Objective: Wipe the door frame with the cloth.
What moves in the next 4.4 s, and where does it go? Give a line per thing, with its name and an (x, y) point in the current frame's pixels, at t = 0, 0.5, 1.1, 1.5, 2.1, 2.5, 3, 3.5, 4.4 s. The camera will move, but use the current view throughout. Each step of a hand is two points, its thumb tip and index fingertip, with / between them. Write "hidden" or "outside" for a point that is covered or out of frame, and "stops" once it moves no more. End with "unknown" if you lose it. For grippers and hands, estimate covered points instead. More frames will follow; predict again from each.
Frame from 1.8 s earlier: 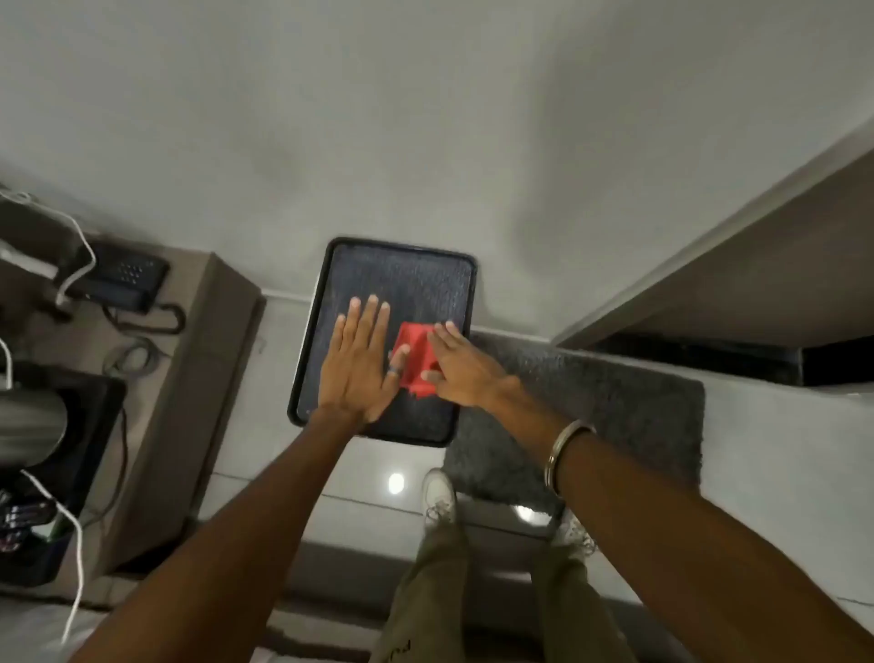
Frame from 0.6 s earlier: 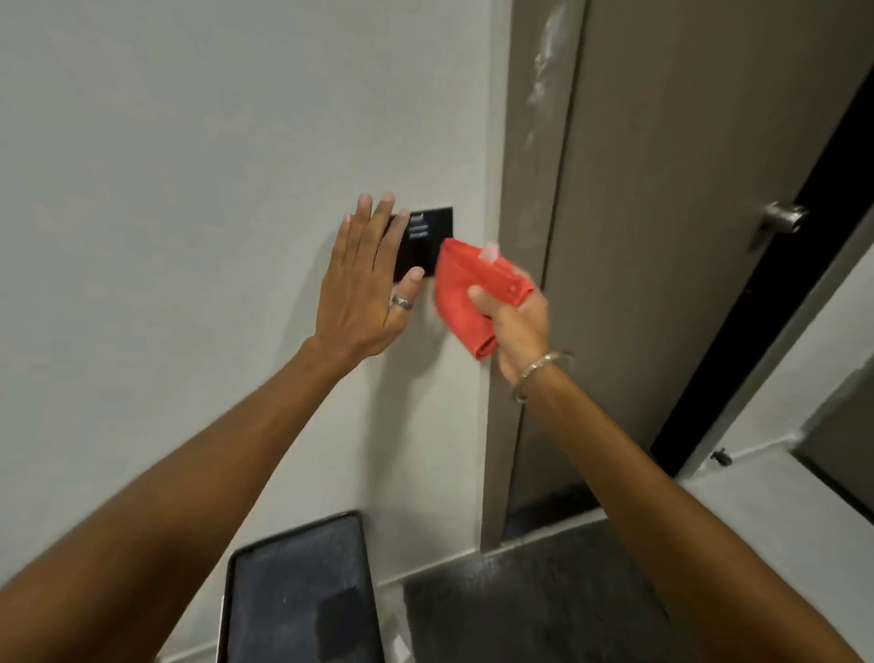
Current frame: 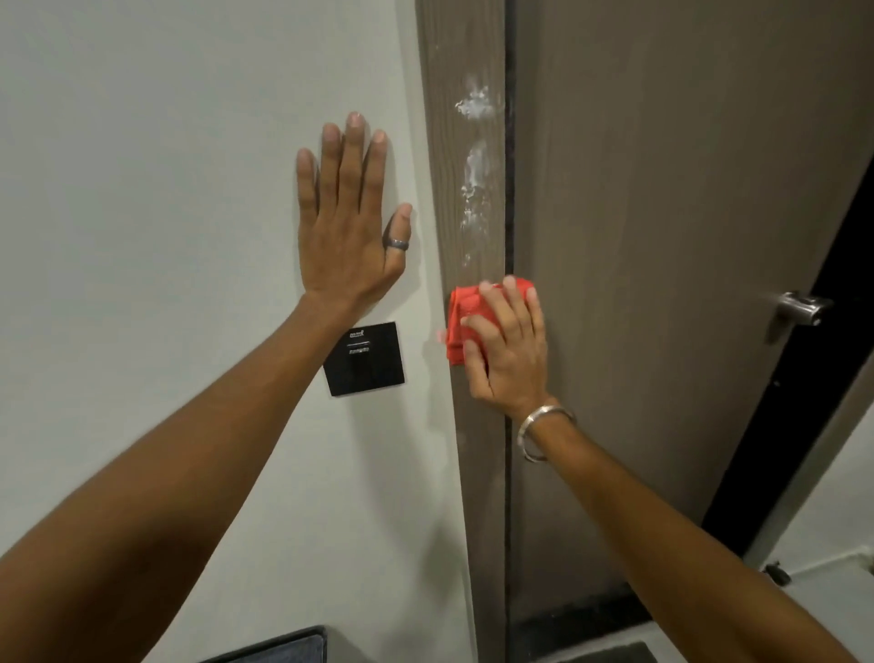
red cloth: (488, 321) (487, 322) (490, 350) (487, 318) (479, 211) (476, 187) (477, 74) outside outside
left hand: (398, 203)/(364, 134) (397, 198)/(360, 134) (394, 196)/(357, 132) (398, 198)/(364, 131) (396, 199)/(361, 126) (389, 185)/(354, 109) (388, 118)/(343, 29) (376, 21)/outside outside
right hand: (463, 335)/(468, 301) (451, 341)/(462, 295) (447, 359)/(458, 311) (448, 333)/(464, 286) (431, 257)/(433, 201) (432, 215)/(428, 150) (424, 89)/(434, 3) outside outside

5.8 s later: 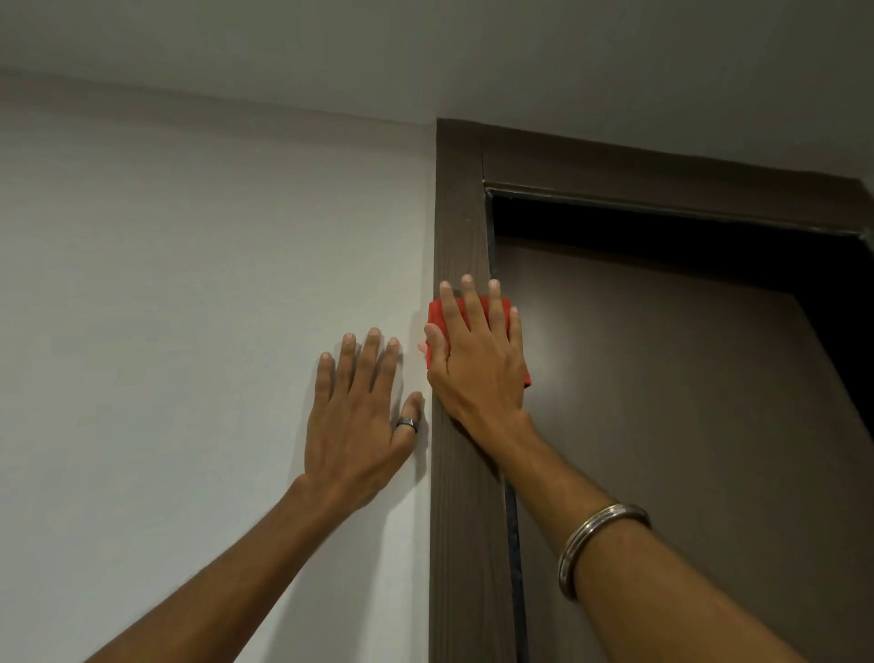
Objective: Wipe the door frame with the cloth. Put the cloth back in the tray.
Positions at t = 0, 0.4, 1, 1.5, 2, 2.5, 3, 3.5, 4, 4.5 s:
red cloth: (477, 343) (472, 271) (473, 308) (481, 556) (476, 529) outside outside outside hidden hidden
left hand: (416, 398)/(388, 334) (417, 367)/(392, 308) (415, 443)/(392, 381) (391, 589)/(372, 508) (389, 642)/(365, 553) outside/(361, 646) outside outside unknown
right hand: (434, 328)/(453, 283) (434, 251)/(449, 217) (432, 294)/(456, 255) (428, 550)/(465, 479) (428, 527)/(464, 466) outside/(471, 625) outside outside unknown

